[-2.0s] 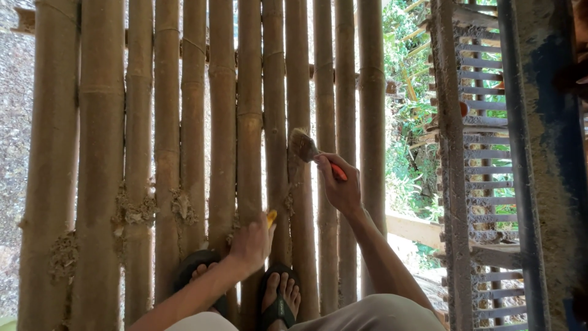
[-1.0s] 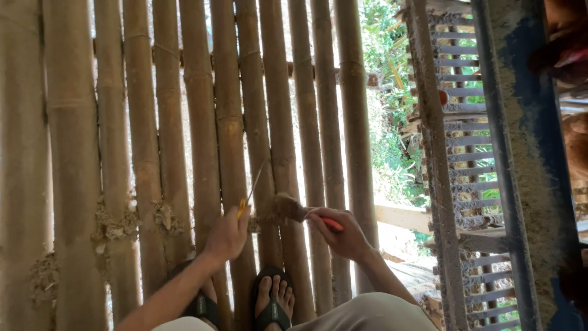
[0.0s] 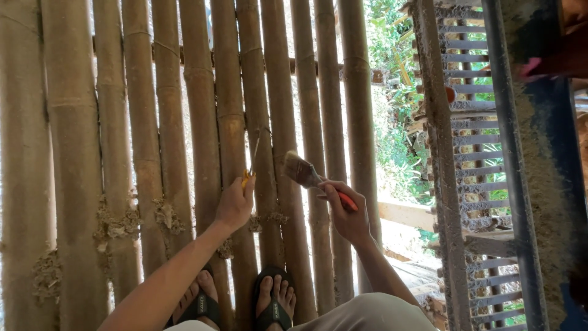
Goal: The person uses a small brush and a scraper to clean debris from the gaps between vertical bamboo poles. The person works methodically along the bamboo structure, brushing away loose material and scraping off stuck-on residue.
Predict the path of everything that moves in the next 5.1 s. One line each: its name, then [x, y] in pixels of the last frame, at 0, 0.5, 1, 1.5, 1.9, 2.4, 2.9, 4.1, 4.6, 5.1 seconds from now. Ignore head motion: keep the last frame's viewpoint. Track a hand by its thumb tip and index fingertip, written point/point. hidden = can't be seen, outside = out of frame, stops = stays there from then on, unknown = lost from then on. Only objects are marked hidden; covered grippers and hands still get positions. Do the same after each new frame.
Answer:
red-handled paintbrush: [320, 181] [276, 103] [277, 111] [275, 138] [249, 138] [252, 160] [311, 132] [328, 164] [365, 219] [369, 116]
yellow-handled hooked scraper: [251, 170] [237, 204] [230, 144] [226, 163] [215, 190] [213, 189] [217, 189] [255, 167] [295, 109] [287, 170]
left hand: [252, 177]/[252, 197] [238, 219]/[238, 229] [236, 155]/[227, 172] [232, 176]/[224, 190] [219, 204]/[218, 218] [216, 200]/[214, 217] [220, 205]/[217, 223] [259, 181]/[242, 199] [294, 120]/[286, 136] [289, 186]/[275, 188]
right hand: [324, 184]/[316, 184] [276, 97]/[275, 111] [271, 106]/[274, 118] [271, 136]/[272, 144] [244, 134]/[242, 146] [248, 153]/[247, 155] [315, 128]/[312, 139] [326, 178]/[322, 170] [371, 228]/[362, 225] [366, 128]/[367, 120]

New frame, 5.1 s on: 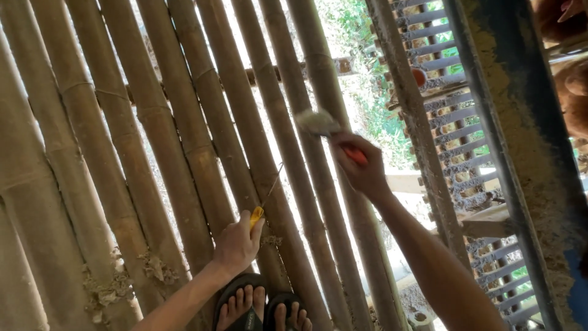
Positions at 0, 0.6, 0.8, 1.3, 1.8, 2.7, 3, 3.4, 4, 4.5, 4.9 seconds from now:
red-handled paintbrush: [332, 136] [285, 173] [279, 91] [323, 193] [298, 85] [348, 178] [362, 158] [334, 165] [326, 182] [358, 123] [358, 211]
yellow-handled hooked scraper: [263, 204] [212, 162] [212, 152] [247, 149] [258, 165] [284, 149] [291, 200] [287, 216] [277, 163] [293, 224] [292, 151]
left hand: [268, 222]/[256, 225] [219, 181]/[210, 190] [222, 167]/[212, 175] [251, 163]/[239, 170] [264, 180]/[252, 184] [291, 165]/[279, 171] [300, 214]/[288, 223] [283, 230]/[282, 237] [281, 177]/[269, 189] [296, 244]/[281, 246] [298, 168]/[282, 171]
right hand: [332, 149]/[331, 141] [277, 187]/[282, 190] [284, 92]/[276, 98] [332, 195]/[323, 201] [291, 92]/[291, 95] [351, 178]/[341, 182] [366, 160]/[356, 164] [336, 172]/[329, 180] [334, 187]/[330, 192] [349, 127]/[347, 127] [351, 225]/[355, 230]

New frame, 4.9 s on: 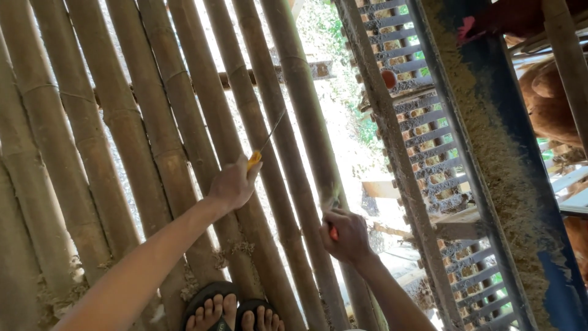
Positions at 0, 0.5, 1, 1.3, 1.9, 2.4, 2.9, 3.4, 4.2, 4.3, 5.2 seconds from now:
red-handled paintbrush: [331, 212] [304, 96] [338, 175] [334, 197] [329, 147] [346, 217] [339, 125] [365, 172] [366, 230] [368, 215] [355, 151]
yellow-handled hooked scraper: [261, 150] [247, 196] [261, 130] [270, 144] [270, 178] [244, 166] [267, 136] [304, 168] [309, 151] [309, 154] [300, 161]
left hand: [266, 167]/[252, 171] [246, 212]/[250, 225] [269, 143]/[262, 154] [278, 156]/[269, 170] [274, 192]/[266, 206] [250, 179]/[240, 193] [271, 151]/[260, 166] [310, 185]/[295, 191] [311, 157]/[306, 169] [311, 161]/[309, 174] [303, 171]/[299, 187]
right hand: [323, 227]/[328, 232] [310, 98]/[299, 99] [351, 178]/[339, 182] [345, 205]/[334, 206] [331, 154]/[322, 155] [341, 223]/[336, 230] [346, 128]/[340, 129] [369, 181]/[358, 178] [370, 245]/[362, 241] [373, 229]/[363, 224] [357, 159]/[348, 155]

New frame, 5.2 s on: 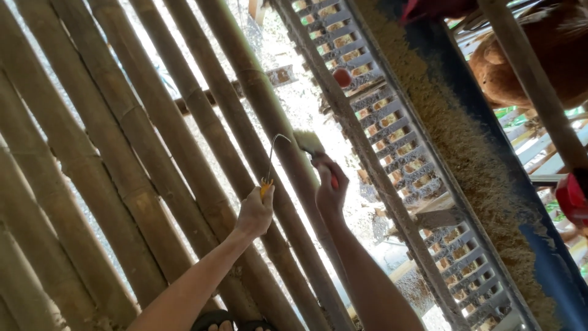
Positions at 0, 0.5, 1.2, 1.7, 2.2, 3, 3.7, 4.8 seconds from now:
red-handled paintbrush: [318, 158] [319, 210] [276, 226] [190, 244] [127, 213] outside outside outside
yellow-handled hooked scraper: [268, 177] [176, 226] [145, 253] [50, 330] outside outside outside outside
left hand: [272, 186]/[272, 203] [182, 237]/[188, 257] [152, 269]/[159, 285] outside outside outside outside outside
right hand: [321, 166]/[312, 164] [325, 217]/[318, 225] [281, 236]/[277, 242] [190, 253]/[187, 252] [127, 217]/[125, 220] outside outside outside

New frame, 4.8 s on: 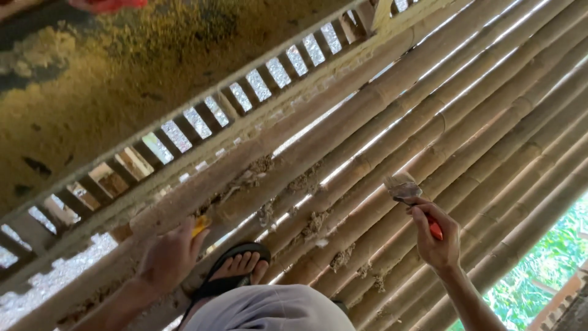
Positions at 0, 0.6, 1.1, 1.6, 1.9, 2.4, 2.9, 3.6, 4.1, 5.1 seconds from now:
red-handled paintbrush: [414, 205] [447, 261] [438, 274] [431, 244] [406, 261] [374, 257] [295, 235] [350, 261] [353, 245] [294, 261]
yellow-handled hooked scraper: [207, 217] [273, 181] [288, 203] [294, 224] [303, 202] [248, 238] [261, 200] [283, 209] [243, 238] [295, 195]
left hand: [206, 233]/[196, 233] [278, 192]/[264, 194] [293, 217]/[278, 215] [297, 242]/[278, 238] [309, 218]/[290, 215] [246, 251]/[234, 249] [266, 217]/[253, 215] [282, 226]/[267, 220] [237, 252]/[225, 248] [298, 212]/[283, 207]
right hand: [417, 210]/[408, 206] [449, 270]/[434, 264] [441, 277]/[430, 271] [428, 246]/[426, 242] [402, 262]/[403, 259] [372, 264]/[370, 256] [291, 249]/[288, 245] [352, 267]/[345, 260] [358, 251]/[352, 243] [290, 272]/[286, 265]

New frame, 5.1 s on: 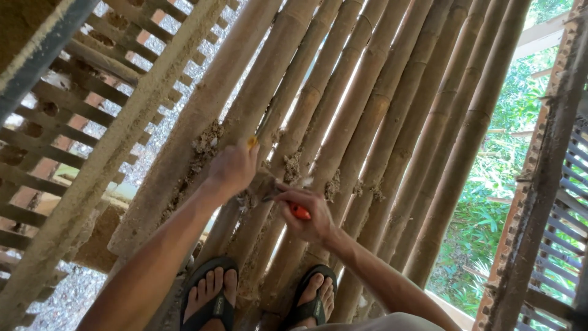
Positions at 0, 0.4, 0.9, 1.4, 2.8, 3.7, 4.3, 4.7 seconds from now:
red-handled paintbrush: [280, 195] [299, 178] [307, 143] [280, 166] [308, 176] [342, 176] [311, 199] [315, 193]
yellow-handled hooked scraper: [254, 138] [236, 173] [230, 191] [248, 175] [261, 178] [275, 190] [236, 232] [275, 167]
left hand: [263, 150]/[251, 157] [245, 189]/[229, 196] [240, 206]/[226, 216] [249, 187]/[248, 194] [265, 191]/[253, 198] [276, 199]/[268, 205] [233, 249]/[223, 259] [280, 182]/[265, 188]
right hand: [281, 207]/[274, 203] [299, 185]/[291, 182] [302, 155]/[298, 149] [277, 174]/[278, 183] [304, 190]/[302, 192] [340, 188]/[335, 185] [311, 206]/[303, 211] [311, 204]/[307, 202]

